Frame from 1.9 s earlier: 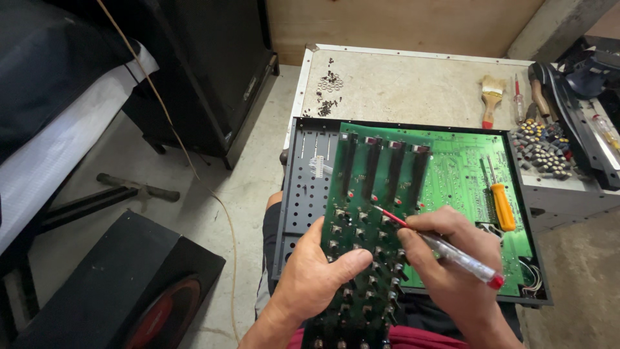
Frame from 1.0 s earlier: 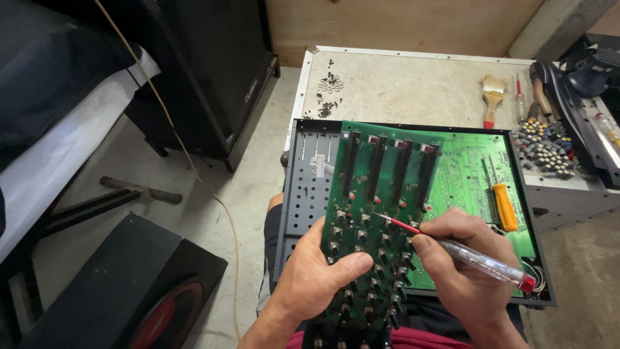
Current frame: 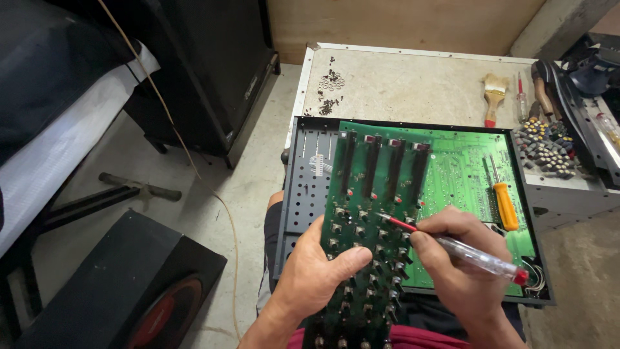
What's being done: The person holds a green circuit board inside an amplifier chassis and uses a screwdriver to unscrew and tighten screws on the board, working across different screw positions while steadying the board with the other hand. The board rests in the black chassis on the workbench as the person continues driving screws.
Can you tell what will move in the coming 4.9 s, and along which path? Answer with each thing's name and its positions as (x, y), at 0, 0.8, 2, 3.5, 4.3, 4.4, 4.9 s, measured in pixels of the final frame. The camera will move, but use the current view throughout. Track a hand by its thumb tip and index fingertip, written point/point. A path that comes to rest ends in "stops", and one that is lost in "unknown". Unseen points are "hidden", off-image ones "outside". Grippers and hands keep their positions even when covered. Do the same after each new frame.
clear-handled screwdriver with red cap: (453, 246) (442, 243) (457, 245) (453, 246) (444, 244) stops
left hand: (365, 252)/(364, 217) (367, 253)/(365, 219) (375, 254)/(370, 224) stops

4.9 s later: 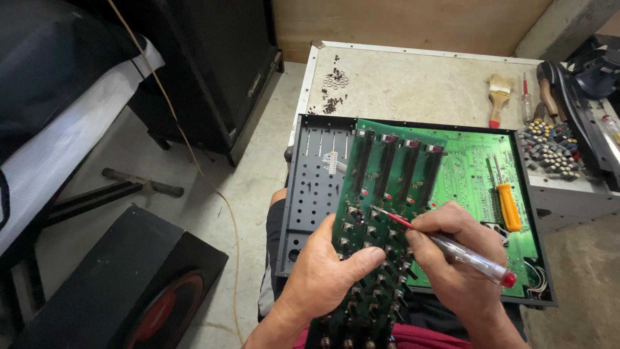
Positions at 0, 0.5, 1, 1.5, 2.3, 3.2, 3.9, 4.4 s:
clear-handled screwdriver with red cap: (444, 244) (444, 242) (445, 240) (447, 240) (450, 250) (452, 249) (446, 247) (476, 244)
right hand: (412, 233)/(418, 227) (410, 232)/(416, 227) (412, 230)/(418, 224) (412, 231)/(420, 225) (414, 239)/(423, 234) (415, 237)/(423, 234) (410, 236)/(418, 232) (436, 233)/(445, 229)

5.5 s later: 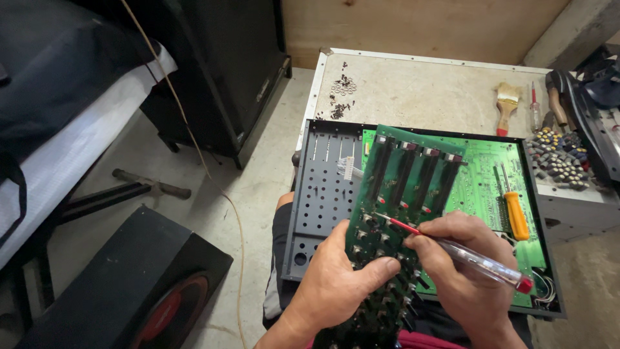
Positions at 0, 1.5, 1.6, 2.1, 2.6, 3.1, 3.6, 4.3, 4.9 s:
clear-handled screwdriver with red cap: (455, 250) (465, 255) (466, 255) (453, 251) (445, 251) (444, 244) (444, 248) (478, 256) (449, 247)
right hand: (420, 239)/(426, 230) (427, 239)/(435, 231) (428, 239)/(437, 232) (421, 240)/(423, 235) (411, 238)/(419, 232) (410, 235)/(416, 229) (411, 238)/(418, 231) (439, 239)/(447, 232) (412, 232)/(421, 227)

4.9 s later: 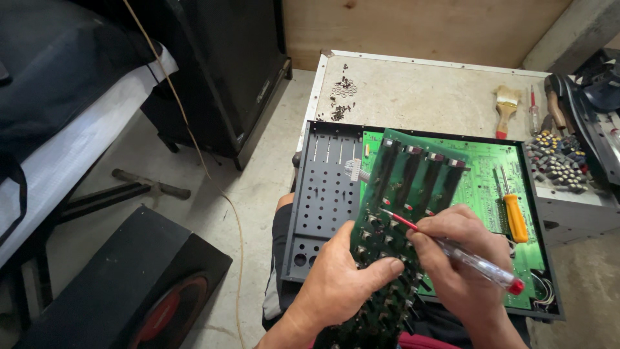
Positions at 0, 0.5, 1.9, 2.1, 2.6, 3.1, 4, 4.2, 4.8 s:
long green circuit board with faders: (397, 243) (392, 241) (400, 242) (400, 243) (396, 242) (395, 242) (396, 244) (399, 248) (431, 258)
clear-handled screwdriver with red cap: (452, 249) (450, 231) (454, 251) (450, 249) (441, 250) (442, 244) (444, 285) (449, 285) (542, 298)
left hand: (396, 265)/(384, 236) (393, 263)/(383, 232) (400, 265)/(387, 233) (401, 264)/(389, 235) (398, 264)/(384, 234) (397, 262)/(383, 233) (396, 266)/(386, 237) (404, 269)/(392, 239) (436, 291)/(421, 250)
right hand: (414, 234)/(423, 228) (413, 224)/(418, 216) (422, 237)/(433, 231) (417, 236)/(429, 230) (410, 238)/(419, 232) (415, 235)/(424, 229) (410, 255)/(425, 253) (414, 255)/(433, 253) (491, 269)/(504, 264)

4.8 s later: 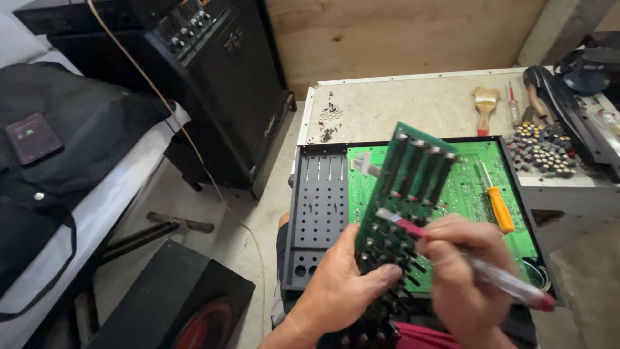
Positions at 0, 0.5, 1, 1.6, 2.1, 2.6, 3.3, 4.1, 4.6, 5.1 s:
long green circuit board with faders: (391, 242) (386, 241) (380, 240) (380, 242) (378, 240) (377, 241) (360, 233) (399, 221) (418, 226) (394, 229)
clear-handled screwdriver with red cap: (465, 258) (439, 246) (430, 247) (425, 243) (425, 240) (421, 238) (410, 227) (481, 204) (500, 210) (468, 218)
left hand: (395, 268)/(385, 237) (391, 270)/(381, 233) (384, 269)/(374, 237) (385, 271)/(372, 237) (384, 271)/(375, 235) (381, 272)/(374, 236) (357, 243)/(354, 223) (388, 228)/(392, 202) (391, 181)/(405, 184) (366, 194)/(383, 195)
right hand: (427, 241)/(433, 234) (413, 235)/(421, 224) (402, 234)/(408, 226) (398, 233)/(405, 224) (399, 228)/(405, 222) (398, 228)/(402, 222) (389, 221)/(394, 209) (458, 184)/(446, 172) (472, 189)/(466, 179) (442, 197)/(437, 189)

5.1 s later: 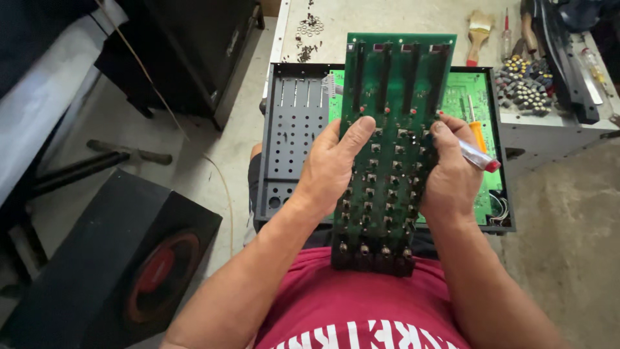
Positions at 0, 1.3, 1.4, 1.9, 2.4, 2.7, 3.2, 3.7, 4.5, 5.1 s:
long green circuit board with faders: (387, 160) (382, 164) (378, 158) (368, 167) (361, 170) (357, 151) (357, 144) (359, 144) (361, 128) (362, 127)
clear-handled screwdriver with red cap: (465, 149) (463, 153) (459, 150) (455, 150) (439, 139) (451, 120) (449, 121) (424, 119) (422, 124) (410, 122)
left hand: (366, 118)/(380, 122) (355, 130)/(365, 132) (347, 121)/(358, 122) (353, 117)/(363, 121) (353, 121)/(358, 127) (348, 107)/(354, 114) (347, 103)/(354, 111) (347, 107)/(326, 123) (371, 108)/(355, 92) (373, 107)/(357, 93)
right hand: (441, 127)/(436, 118) (439, 128)/(432, 126) (438, 129)/(431, 120) (431, 138)/(446, 130) (416, 125)/(423, 119) (434, 107)/(438, 105) (429, 108)/(432, 106) (406, 112)/(412, 104) (409, 118)/(408, 113) (396, 118)/(397, 111)

